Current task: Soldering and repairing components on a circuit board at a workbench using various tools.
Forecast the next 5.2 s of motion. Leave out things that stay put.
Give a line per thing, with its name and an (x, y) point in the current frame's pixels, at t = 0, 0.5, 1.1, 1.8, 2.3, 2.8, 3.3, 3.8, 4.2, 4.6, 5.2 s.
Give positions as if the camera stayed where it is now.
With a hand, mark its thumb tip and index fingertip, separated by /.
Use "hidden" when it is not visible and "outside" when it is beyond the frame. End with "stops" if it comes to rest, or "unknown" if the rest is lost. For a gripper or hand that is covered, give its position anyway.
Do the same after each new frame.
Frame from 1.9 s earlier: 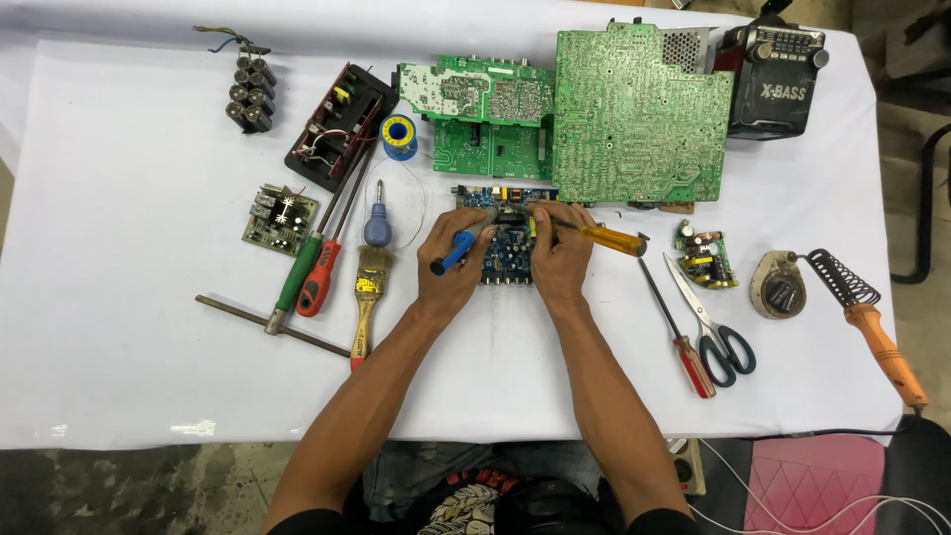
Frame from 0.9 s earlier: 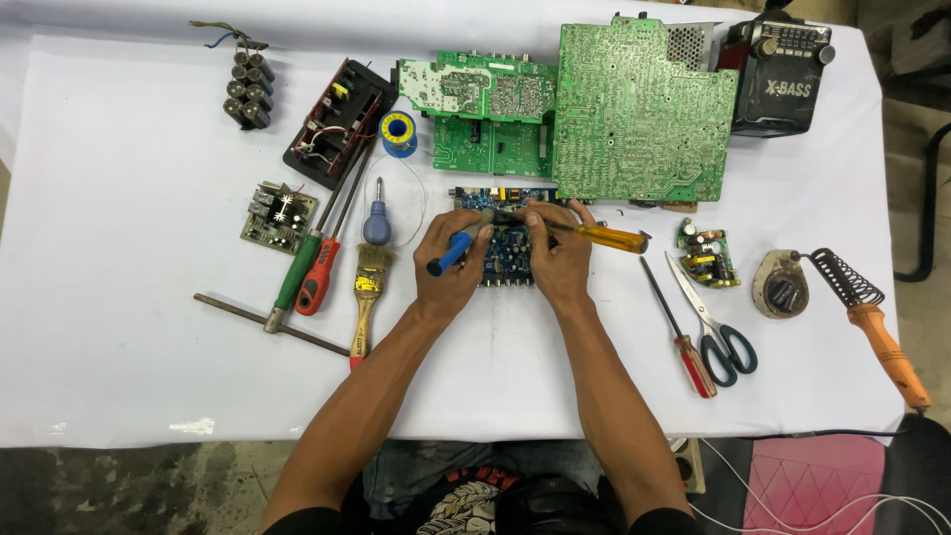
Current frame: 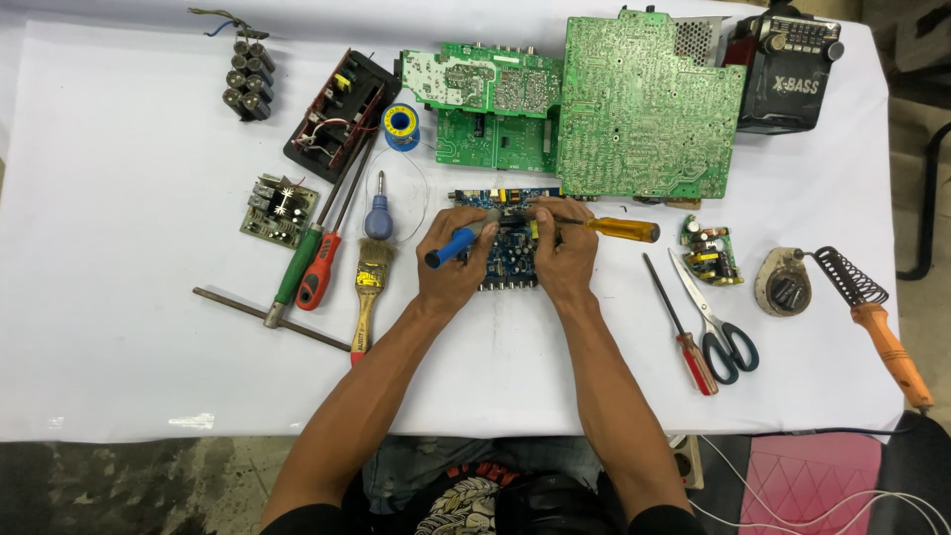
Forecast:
blue desoldering pump: (462, 238) (471, 242) (465, 241) (462, 246) (463, 242) (457, 252) (461, 250) (462, 257) (464, 261) stops
yellow-handled screwdriver: (593, 224) (588, 228) (601, 226) (599, 221) (573, 233) (572, 228) (571, 235) (578, 228) (580, 214) (577, 218) (574, 220)
left hand: (493, 223)/(487, 216) (501, 227)/(495, 217) (494, 226)/(487, 216) (488, 222)/(481, 225) (485, 224)/(478, 234) (482, 229)/(477, 245) (491, 232)/(485, 245) (495, 238)/(490, 237) (497, 241)/(491, 240) stops
right hand: (541, 207)/(533, 213) (542, 207)/(535, 213) (558, 206)/(547, 214) (558, 209)/(546, 219) (520, 223)/(516, 233) (526, 223)/(521, 235) (532, 221)/(529, 229) (538, 219)/(532, 229) stops

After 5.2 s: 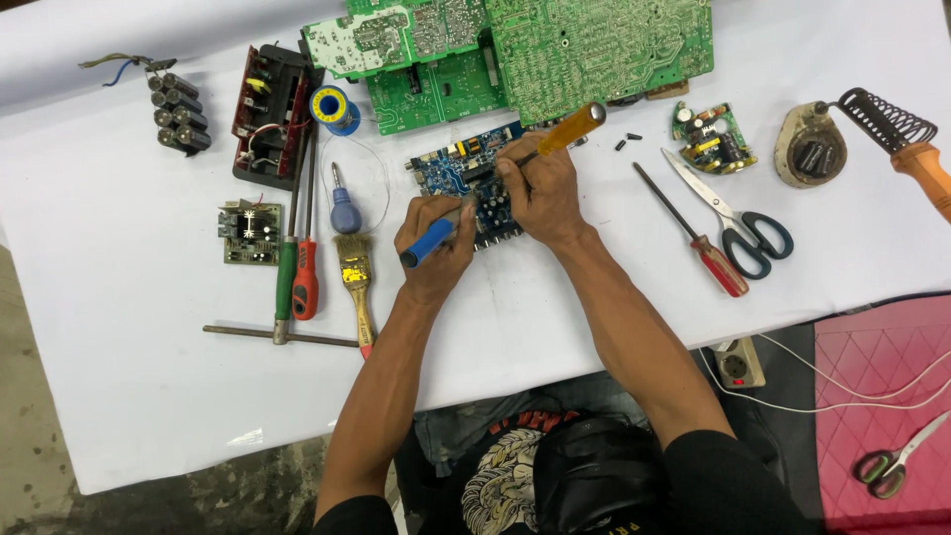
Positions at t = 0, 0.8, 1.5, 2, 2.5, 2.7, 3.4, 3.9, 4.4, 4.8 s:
blue desoldering pump: (438, 232) (446, 230) (451, 228) (455, 232) (458, 231) (463, 232) (423, 220) stops
yellow-handled screwdriver: (539, 150) (618, 144) (601, 153) (594, 166) (592, 163) (587, 166) (612, 161) stops
left hand: (468, 202)/(460, 205) (470, 202)/(460, 201) (477, 202)/(467, 203) (478, 206)/(468, 206) (478, 207)/(470, 207) (483, 211)/(475, 210) (442, 188)/(433, 184) stops
right hand: (500, 158)/(500, 174) (566, 151)/(558, 166) (554, 157)/(548, 173) (551, 160)/(544, 177) (547, 164)/(538, 178) (546, 164)/(537, 178) (563, 146)/(555, 153) stops

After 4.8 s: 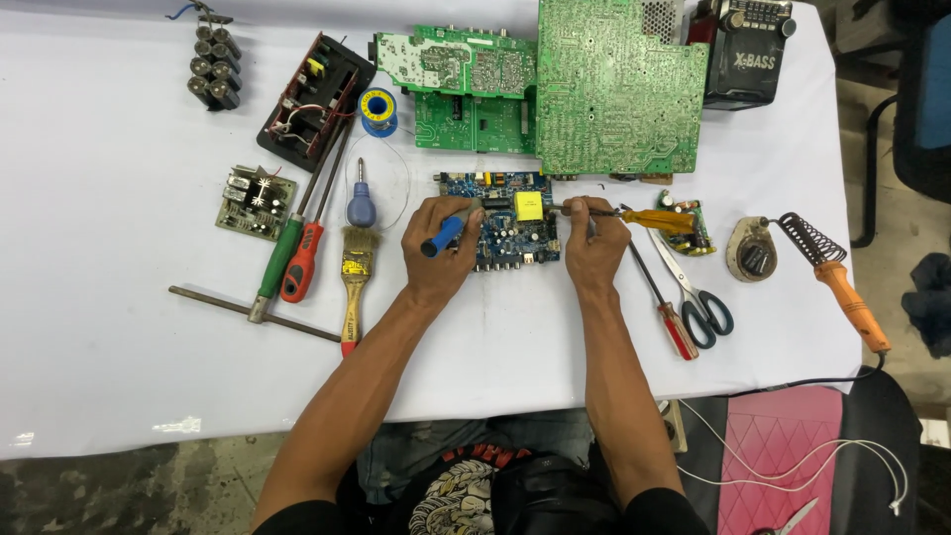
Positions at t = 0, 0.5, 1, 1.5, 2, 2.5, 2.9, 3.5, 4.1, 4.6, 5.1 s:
blue desoldering pump: (452, 227) (477, 246) (471, 252) (466, 255) (441, 275) (417, 279) stops
yellow-handled screwdriver: (623, 215) (587, 238) (590, 228) (593, 227) (626, 273) (650, 276) stops
left hand: (481, 209)/(473, 204) (504, 236)/(493, 234) (498, 233)/(491, 235) (504, 236)/(495, 233) (473, 251)/(474, 241) (416, 260)/(437, 248) (444, 256)/(449, 231) (500, 257)/(501, 232) (493, 237)/(496, 234) stops
right hand: (580, 200)/(567, 207) (533, 220)/(528, 228) (538, 224)/(531, 234) (541, 222)/(534, 233) (604, 233)/(597, 221) (667, 250)/(642, 235) (566, 249)/(557, 238) (513, 241)/(506, 231) stops

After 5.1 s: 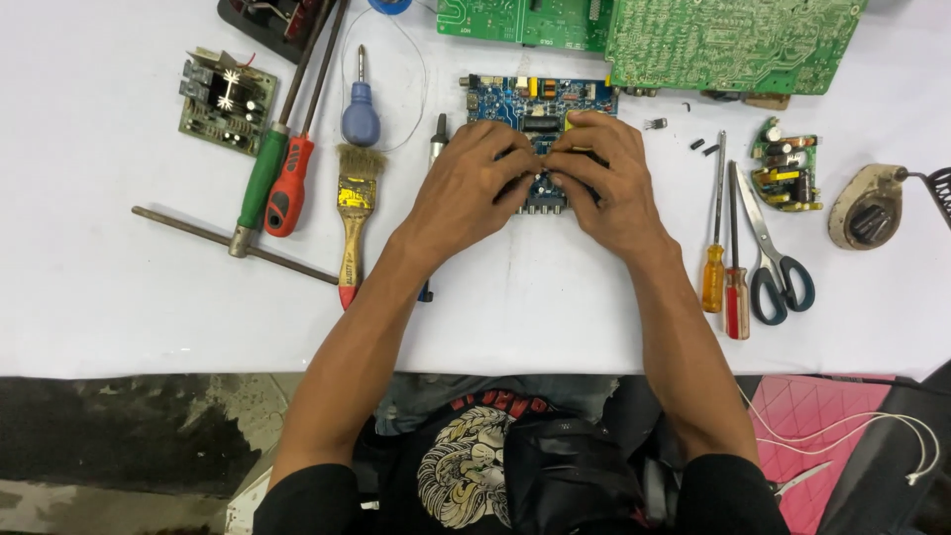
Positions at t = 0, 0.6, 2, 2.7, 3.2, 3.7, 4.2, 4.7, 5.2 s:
left hand: (531, 177)/(533, 170) (539, 178)/(527, 176) (487, 127)/(482, 116) (491, 130)/(483, 105) (492, 134)/(485, 117) (508, 139)/(499, 131) (514, 164)/(509, 150) (511, 154)/(508, 151) (514, 154)/(508, 148)
right hand: (550, 170)/(547, 160) (544, 168)/(545, 162) (497, 98)/(491, 94) (508, 133)/(509, 110) (508, 149)/(514, 150) (612, 150)/(609, 138) (612, 147)/(605, 138) (611, 145)/(606, 139) (613, 136)/(611, 130)

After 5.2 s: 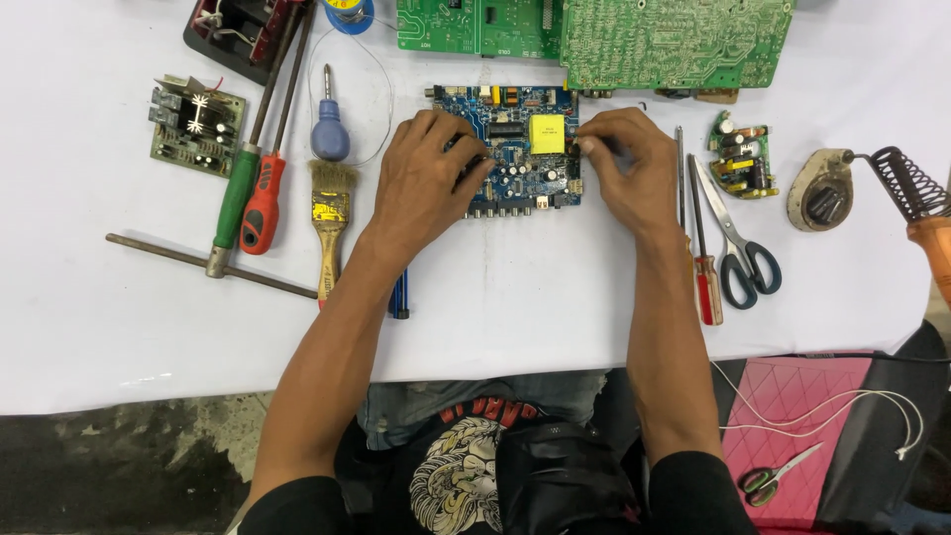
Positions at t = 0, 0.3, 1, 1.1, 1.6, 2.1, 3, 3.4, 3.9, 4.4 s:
blue circuit board with yellow transformer: (507, 150) (507, 150) (507, 150) (507, 150) (507, 150) (507, 150) (508, 151) (504, 168) (502, 184) (504, 185)
left hand: (487, 160)/(481, 155) (484, 143)/(481, 123) (476, 152)/(485, 139) (476, 156)/(485, 146) (483, 163)/(481, 156) (479, 166)/(483, 157) (483, 165)/(488, 150) (484, 179)/(482, 166) (487, 170)/(483, 160) (488, 154)/(489, 125)
right hand: (581, 138)/(578, 132) (571, 111)/(571, 105) (573, 140)/(570, 138) (573, 138)/(570, 134) (574, 141)/(572, 129) (572, 139)/(570, 130) (534, 150)/(526, 149) (528, 167)/(522, 165) (554, 146)/(544, 135) (543, 130)/(535, 122)

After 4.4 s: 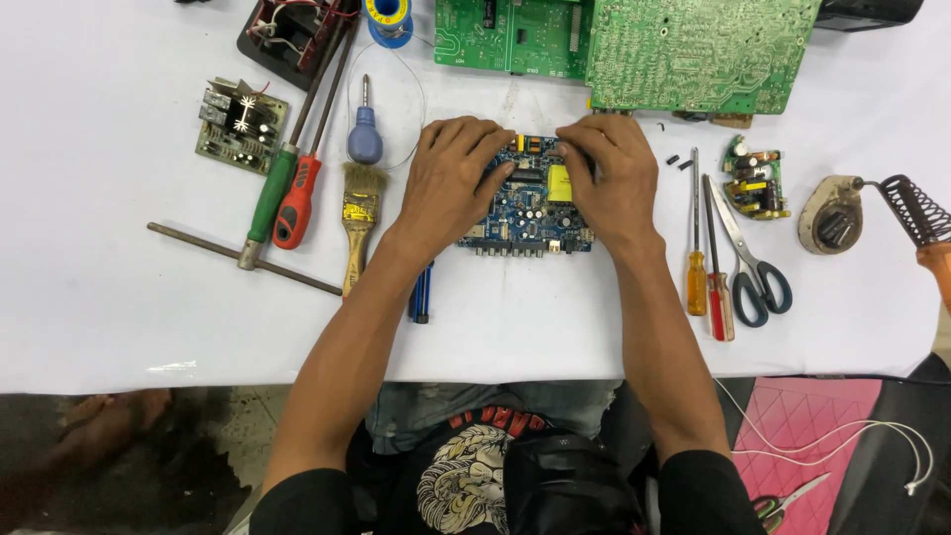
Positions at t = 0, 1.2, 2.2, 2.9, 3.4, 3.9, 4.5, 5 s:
right hand: (564, 144)/(558, 136) (529, 150)/(523, 134) (577, 154)/(568, 140) (581, 160)/(576, 151) (580, 153)/(575, 143) (575, 150)/(569, 142) (587, 156)/(583, 141) (590, 168)/(587, 159)

